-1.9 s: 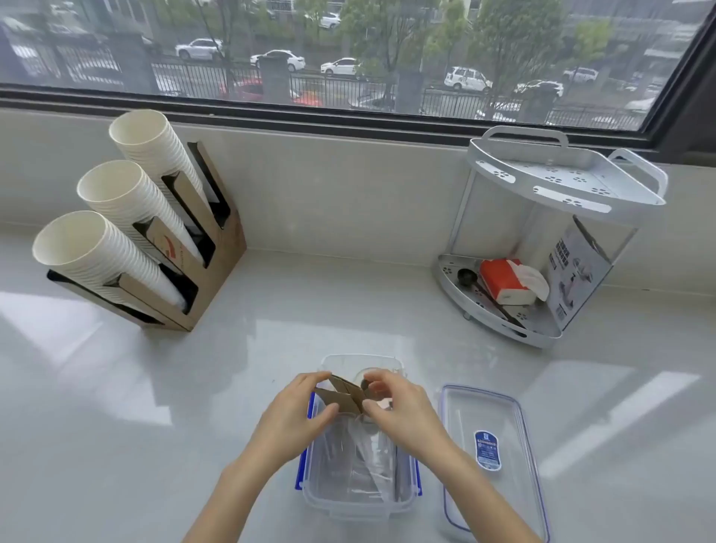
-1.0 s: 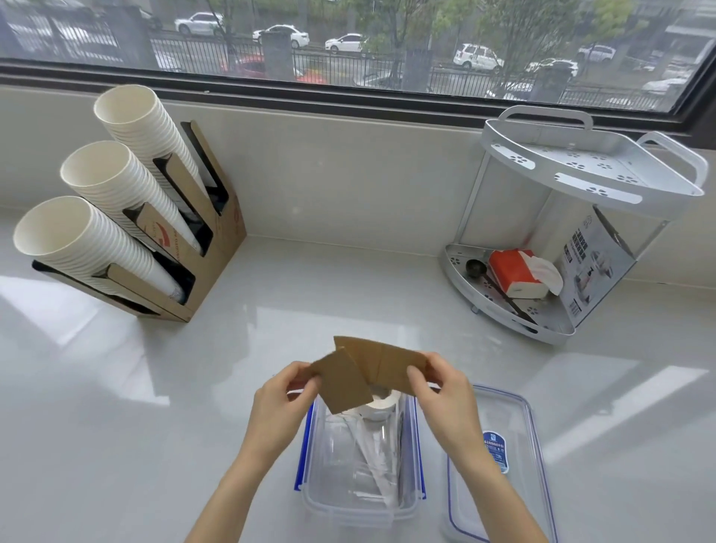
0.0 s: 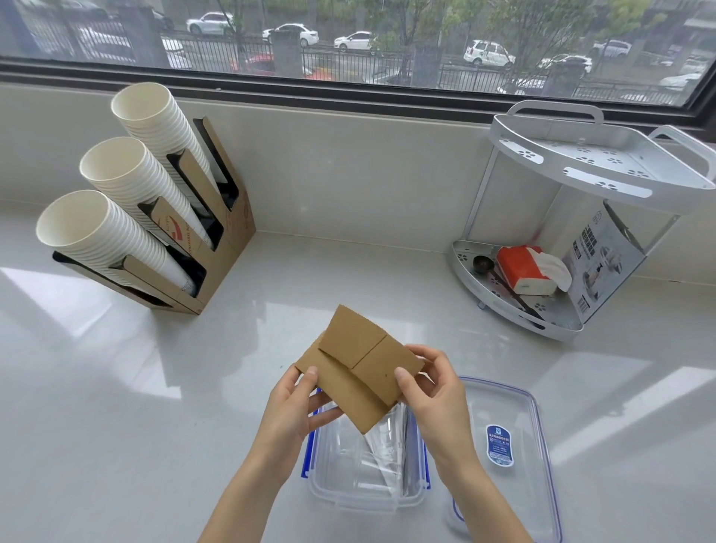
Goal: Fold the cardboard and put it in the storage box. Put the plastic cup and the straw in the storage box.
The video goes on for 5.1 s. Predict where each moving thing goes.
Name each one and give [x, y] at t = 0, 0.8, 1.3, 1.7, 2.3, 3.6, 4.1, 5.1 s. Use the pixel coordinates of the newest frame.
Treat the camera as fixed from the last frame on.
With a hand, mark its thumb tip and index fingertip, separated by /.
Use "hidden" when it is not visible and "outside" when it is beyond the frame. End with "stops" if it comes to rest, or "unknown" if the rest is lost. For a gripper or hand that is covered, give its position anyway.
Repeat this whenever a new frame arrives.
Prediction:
plain brown cardboard sleeve: [345, 390] [356, 400] [346, 411] [325, 425] [320, 422] [324, 442] stops
creased brown cardboard sleeve: [370, 353] [360, 397] [352, 411] [334, 427] [326, 426] hidden hidden [327, 444]
clear plastic cup: hidden hidden hidden hidden hidden [350, 401] [361, 395] [326, 401]
clear plastic cup: hidden hidden hidden hidden hidden [378, 400] [373, 369] [328, 390]
left hand: [316, 363]/[329, 350] [343, 382]/[348, 368] [336, 399]/[344, 390] [329, 413]/[339, 405] [327, 409]/[323, 396] [350, 402]/[353, 400] [361, 408]/[354, 393] [331, 395]/[318, 361]
right hand: [393, 370]/[397, 354] [371, 382]/[365, 375] [355, 395]/[357, 388] [321, 420]/[327, 403] [323, 437]/[319, 414] [395, 392]/[384, 386] [389, 368]/[375, 362] [356, 470]/[344, 439]

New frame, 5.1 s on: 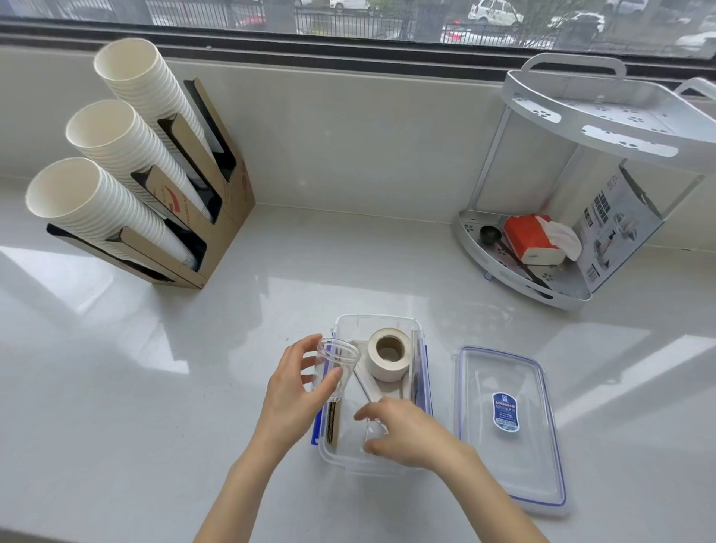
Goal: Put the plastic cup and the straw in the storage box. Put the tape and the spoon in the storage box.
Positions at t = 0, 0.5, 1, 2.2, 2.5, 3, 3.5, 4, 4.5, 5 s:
clear plastic cup: [335, 371] [335, 369] [359, 384] [361, 416] [359, 425] [359, 427] [359, 432] stops
clear plastic cup: [337, 360] [338, 359] [363, 374] [363, 409] [361, 419] [360, 420] [359, 424] hidden hidden hidden
clear plastic cup: [376, 437] [399, 356] [371, 344] [364, 404] [362, 413] [361, 414] [360, 419] hidden hidden hidden
white paper-wrapped straws: [369, 391] [369, 391] [369, 391] [369, 391] [369, 391] [369, 391] [369, 391] [394, 388] [392, 390] [407, 378]
white tape roll: [389, 354] [389, 354] [389, 354] [389, 354] [389, 354] [389, 354] [388, 350] [388, 348] [387, 310] [410, 302]
left hand: [340, 366]/[325, 333] [340, 365]/[327, 332] [363, 383]/[354, 344] [362, 388]/[365, 370] [356, 397]/[366, 380] [355, 399]/[366, 377] [348, 360]/[359, 348] [363, 372]/[366, 377] [377, 375]/[374, 381] [392, 369]/[381, 363]
right hand: [365, 437]/[353, 408] [406, 333]/[404, 328] [383, 330]/[382, 329] [364, 392]/[365, 384] [360, 412]/[360, 394] [368, 404]/[365, 383] [395, 363]/[387, 348] [399, 363]/[387, 354] [400, 323]/[393, 306] [420, 316]/[413, 296]

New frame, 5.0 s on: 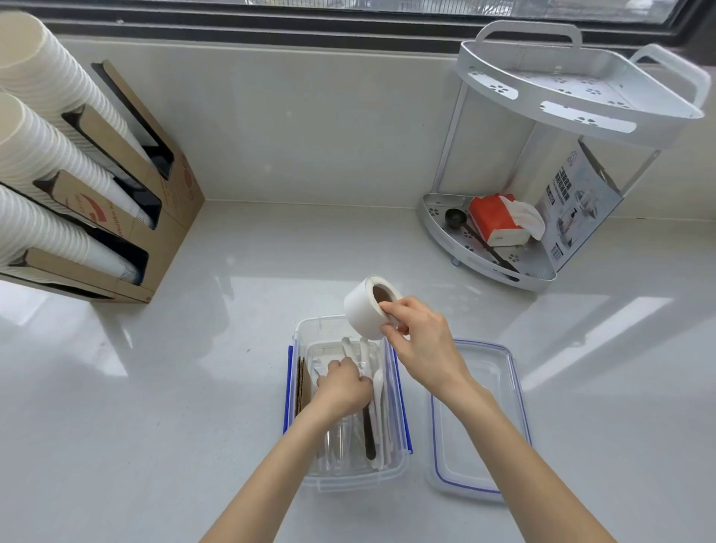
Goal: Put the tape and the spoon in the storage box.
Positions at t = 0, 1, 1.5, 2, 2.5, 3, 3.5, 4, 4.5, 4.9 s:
white paper-wrapped straws: [370, 397] [367, 419] [367, 419] [367, 419] [367, 419] [367, 419] [377, 408] [380, 404] [376, 411] [376, 411]
white tape roll: [371, 307] [360, 319] [321, 345] [326, 351] stops
white plastic spoon: [379, 409] [379, 409] [379, 409] [379, 409] [379, 409] [379, 409] [376, 401] [372, 394] [369, 386] [344, 383]
black plastic fork: [368, 425] [368, 425] [368, 425] [368, 425] [368, 425] [368, 425] [368, 425] [362, 428] [357, 429] [352, 431]
left hand: [361, 374]/[350, 367] [332, 351]/[338, 335] [305, 378]/[295, 351] [301, 374]/[296, 346] [307, 374]/[289, 339] [361, 394]/[355, 387] [377, 394]/[372, 355] [377, 389]/[376, 359] [365, 367]/[365, 356] [344, 356]/[349, 350]
right hand: [384, 319]/[377, 297] [373, 332]/[364, 311] [338, 353]/[325, 341] [339, 359]/[323, 344] [351, 351]/[332, 343] [389, 365]/[382, 340] stops

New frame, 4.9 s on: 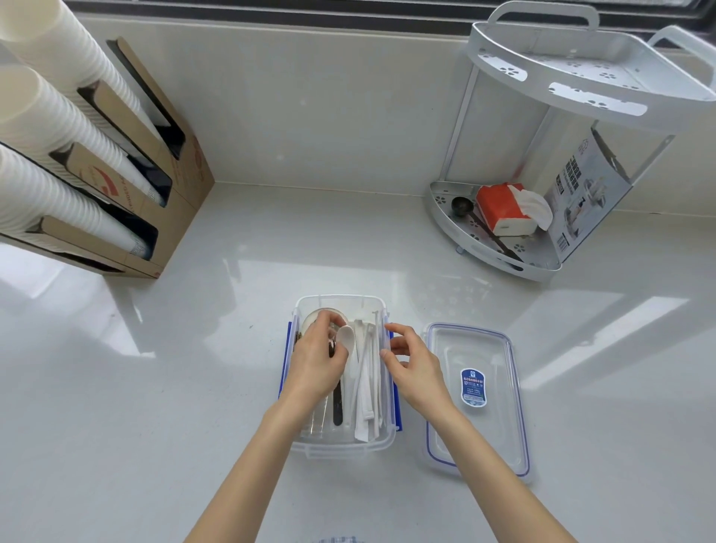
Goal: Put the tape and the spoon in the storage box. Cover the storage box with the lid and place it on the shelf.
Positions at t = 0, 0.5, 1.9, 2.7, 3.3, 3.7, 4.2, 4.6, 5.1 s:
white paper-wrapped straws: [366, 381] [366, 381] [362, 386] [372, 396] stops
white plastic spoon: [338, 356] [332, 360] [306, 351] [351, 372] [349, 385] stops
black plastic fork: [338, 392] [350, 385] [325, 378] [369, 391] [357, 399] stops
left hand: [341, 333]/[346, 327] [338, 327]/[346, 323] [313, 318]/[315, 315] [351, 335]/[349, 338] [353, 343]/[348, 348] [339, 352]/[343, 339] [388, 344]/[398, 331] [449, 392]/[430, 359] [446, 405]/[417, 374]
right hand: [384, 347]/[381, 323] [386, 348]/[380, 320] [374, 368]/[367, 366] [374, 354]/[368, 338] [374, 368]/[367, 378] [371, 368]/[357, 356] [444, 344]/[432, 334] [500, 382]/[510, 361] [508, 399]/[516, 396]

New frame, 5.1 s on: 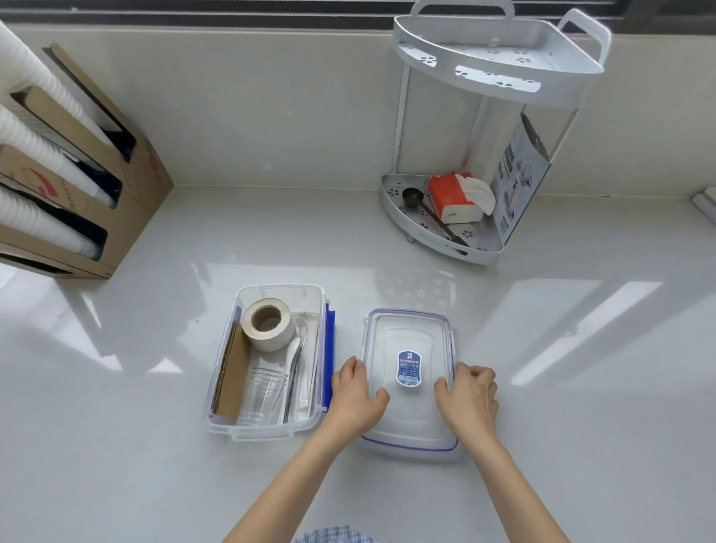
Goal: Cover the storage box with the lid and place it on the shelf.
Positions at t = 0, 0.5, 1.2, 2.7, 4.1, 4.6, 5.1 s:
clear lid with blue trim: [408, 377] [419, 362] [293, 341] [267, 350] stops
left hand: [380, 385]/[358, 358] [386, 362]/[369, 336] [254, 349]/[245, 321] [226, 357]/[225, 338] [226, 356]/[217, 334] [224, 357]/[223, 338] [223, 356]/[222, 335]
right hand: [444, 378]/[455, 375] [458, 365]/[463, 358] [342, 337]/[347, 324] [307, 348]/[332, 336] [311, 347]/[328, 328] stops

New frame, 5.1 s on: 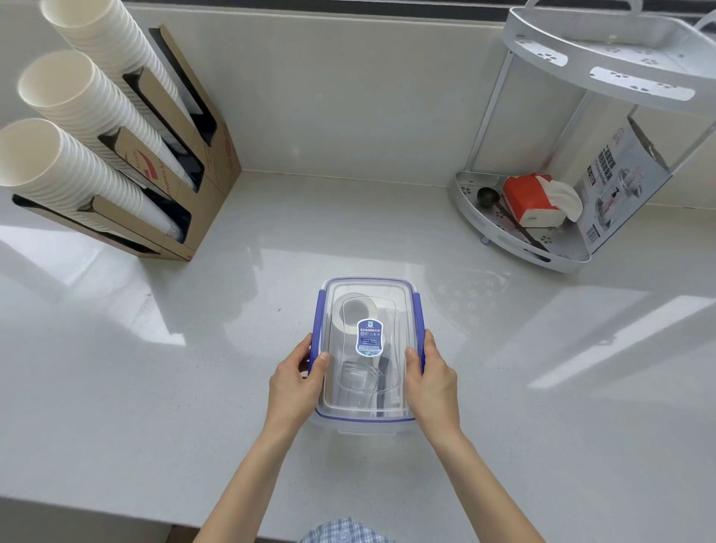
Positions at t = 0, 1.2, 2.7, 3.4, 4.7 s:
white tape roll: [355, 313] [371, 295] hidden hidden hidden
clear lid with blue trim: [368, 347] [391, 322] outside outside outside
clear storage box with blue latches: [368, 360] [389, 340] outside [652, 7] [640, 30]
left hand: [325, 350]/[318, 328] [350, 324]/[335, 303] outside outside outside
right hand: [410, 348]/[425, 327] [433, 333]/[430, 331] outside outside outside

